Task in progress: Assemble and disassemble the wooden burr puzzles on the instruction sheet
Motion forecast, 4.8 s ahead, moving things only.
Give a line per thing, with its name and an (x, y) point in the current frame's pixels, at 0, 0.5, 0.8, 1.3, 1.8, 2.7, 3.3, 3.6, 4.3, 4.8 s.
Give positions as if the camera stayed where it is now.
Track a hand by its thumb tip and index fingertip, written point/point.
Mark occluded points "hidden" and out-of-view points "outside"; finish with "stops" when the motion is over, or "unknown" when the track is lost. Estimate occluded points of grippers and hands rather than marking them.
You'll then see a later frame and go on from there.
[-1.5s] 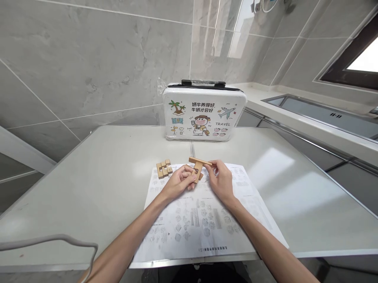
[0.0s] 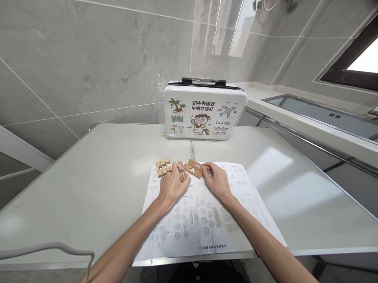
flat wooden piece with closed slot: (196, 166) (195, 168) (192, 170) (189, 172) (186, 171) (180, 166) stops
flat notched wooden piece: (181, 171) (181, 176) (182, 179) (175, 175) (173, 178) (166, 170) stops
flat notched wooden piece: (193, 171) (191, 172) (187, 174) (183, 175) (180, 174) (172, 167) stops
notched wooden block: (159, 169) (159, 169) (158, 168) (156, 166) (155, 165) (149, 170) stops
left hand: (185, 175)/(182, 170) (184, 174)/(182, 172) (178, 165)/(178, 166) (179, 167)/(177, 163) (187, 186)/(187, 167) (194, 188)/(191, 195) (194, 188)/(189, 195) (193, 188)/(189, 195) (193, 186)/(188, 193) (192, 184)/(187, 191)
right hand: (202, 166)/(201, 169) (199, 170)/(198, 169) (194, 174)/(194, 171) (190, 183)/(187, 175) (192, 179)/(187, 175) (200, 174)/(194, 175) (199, 175)/(194, 176) (199, 175)/(194, 176) stops

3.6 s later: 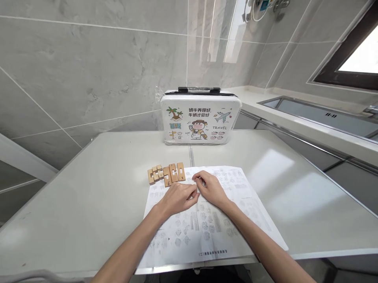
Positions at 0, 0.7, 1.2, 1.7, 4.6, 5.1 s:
notched wooden block: (151, 177) (151, 177) (151, 177) (151, 177) (200, 214) (202, 212)
notched wooden block: (155, 174) (155, 174) (155, 174) (155, 174) (206, 211) (208, 212)
notched wooden block: (160, 171) (160, 171) (160, 171) (160, 171) (213, 208) (216, 212)
left hand: (194, 193)/(189, 200) (193, 191)/(188, 198) (192, 190)/(187, 196) (189, 191)/(187, 196) (212, 223)/(210, 190) (211, 225)/(206, 193)
right hand: (198, 180)/(193, 181) (198, 179)/(193, 180) (197, 177)/(192, 179) (196, 177)/(191, 180) (234, 211)/(228, 211) (218, 221)/(211, 211)

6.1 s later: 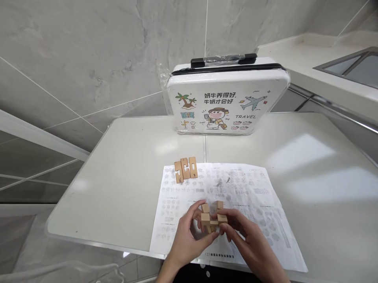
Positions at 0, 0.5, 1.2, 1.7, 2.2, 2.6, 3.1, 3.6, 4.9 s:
notched wooden block: (206, 218) (213, 225) (206, 216) (211, 221) (212, 223) (215, 227) (216, 231) (214, 236) (265, 174)
notched wooden block: (213, 220) (210, 218) (203, 209) (208, 214) (209, 216) (211, 220) (212, 224) (211, 232) (265, 174)
notched wooden block: (221, 213) (219, 210) (221, 211) (219, 219) (220, 223) (220, 226) (219, 230) (219, 239) (265, 174)
left hand: (217, 233)/(206, 201) (220, 247)/(211, 209) (216, 228)/(203, 200) (222, 236)/(208, 205) (223, 241)/(210, 208) (223, 243)/(214, 210) (226, 251)/(216, 212) (222, 259)/(217, 219) (199, 201)/(198, 191)
right hand: (222, 222)/(216, 215) (219, 217)/(216, 212) (219, 220)/(221, 216) (226, 226)/(221, 216) (227, 231)/(218, 219) (231, 232)/(216, 220) (226, 233)/(217, 218) (223, 232)/(223, 244) (272, 183)/(278, 182)

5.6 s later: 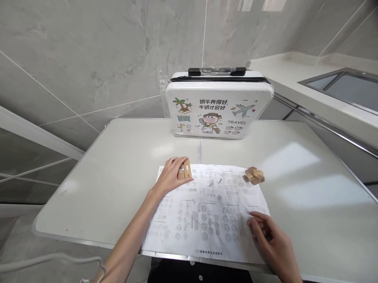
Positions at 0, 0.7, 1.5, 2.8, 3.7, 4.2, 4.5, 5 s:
flat wooden piece with closed slot: (187, 168) (200, 203) (199, 204) (202, 203) (192, 208) (185, 211) (181, 213) (172, 215)
flat notched wooden piece: hidden hidden (174, 201) (188, 213) (183, 219) (181, 220) (181, 219) (170, 214)
flat notched wooden piece: (181, 172) (192, 207) (186, 203) stops
left hand: (193, 180)/(189, 158) (207, 222)/(203, 185) (174, 209)/(171, 202) (179, 217)/(183, 228) (179, 221)/(184, 231) (180, 219)/(187, 224) (181, 220)/(191, 219) (166, 220)/(173, 218)
right hand: (252, 221)/(250, 217) (250, 222)/(249, 219) (200, 218)/(199, 210) (202, 212)/(202, 210) (201, 222)/(192, 202) (196, 227)/(187, 205) (192, 231)/(184, 208) (193, 226)/(192, 202)

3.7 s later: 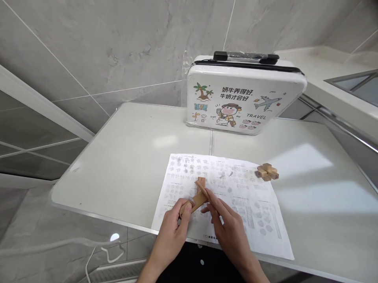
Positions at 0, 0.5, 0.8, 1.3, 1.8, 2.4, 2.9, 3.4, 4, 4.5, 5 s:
flat wooden piece with closed slot: (205, 193) (199, 195) (195, 197) (184, 198) (181, 199) (180, 198) (191, 207) (192, 203) stops
flat notched wooden piece: (195, 203) (193, 204) (193, 202) (181, 198) (179, 200) (178, 201) (187, 208) (185, 207) (188, 203) stops
flat notched wooden piece: (201, 186) (201, 186) (201, 186) (201, 186) (199, 192) (193, 189) (216, 185) (198, 197) (192, 199) stops
left hand: (193, 204)/(195, 214) (193, 202)/(198, 208) (195, 203)/(202, 204) (178, 202)/(184, 201) (175, 205)/(179, 209) (173, 206)/(176, 212) (181, 209)/(184, 218) (184, 212)/(190, 208) stops
right hand: (213, 208)/(206, 187) (208, 211)/(202, 190) (204, 215)/(199, 192) (204, 210)/(204, 188) (196, 198)/(202, 195) (200, 195)/(201, 197) (229, 182)/(222, 181) (211, 203)/(210, 209) (201, 206)/(202, 210) (199, 208)/(202, 214) (200, 209)/(203, 214)

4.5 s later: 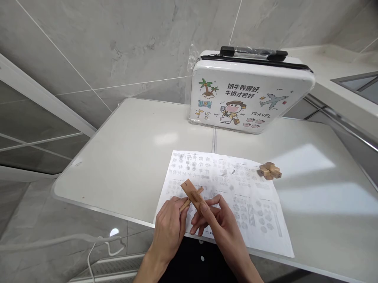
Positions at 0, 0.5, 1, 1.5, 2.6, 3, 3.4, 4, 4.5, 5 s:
flat wooden piece with closed slot: (196, 197) (196, 197) (200, 198) (200, 201) (193, 200) (208, 210) (229, 181) (251, 162) (253, 160) (254, 158)
flat notched wooden piece: (190, 200) (190, 200) (195, 201) (197, 202) (193, 195) (204, 204) (230, 181) (253, 160) (255, 158) (255, 157)
flat notched wooden piece: (194, 196) (195, 196) (197, 197) (197, 200) (194, 197) (208, 209) (230, 180) (250, 160) (252, 157) (254, 155)
left hand: (185, 207)/(190, 203) (185, 208)/(192, 203) (187, 210)/(191, 208) (187, 212)/(189, 211) (186, 197)/(188, 208) (200, 205)/(195, 217) (187, 193)/(187, 198) (182, 192)/(182, 198) stops
right hand: (203, 204)/(205, 209) (204, 204)/(206, 210) (206, 206)/(208, 211) (207, 210)/(208, 217) (203, 209)/(199, 208) (214, 202)/(210, 213) (237, 184)/(230, 191) (252, 168)/(255, 167) (256, 165)/(258, 162) (257, 161)/(261, 158)

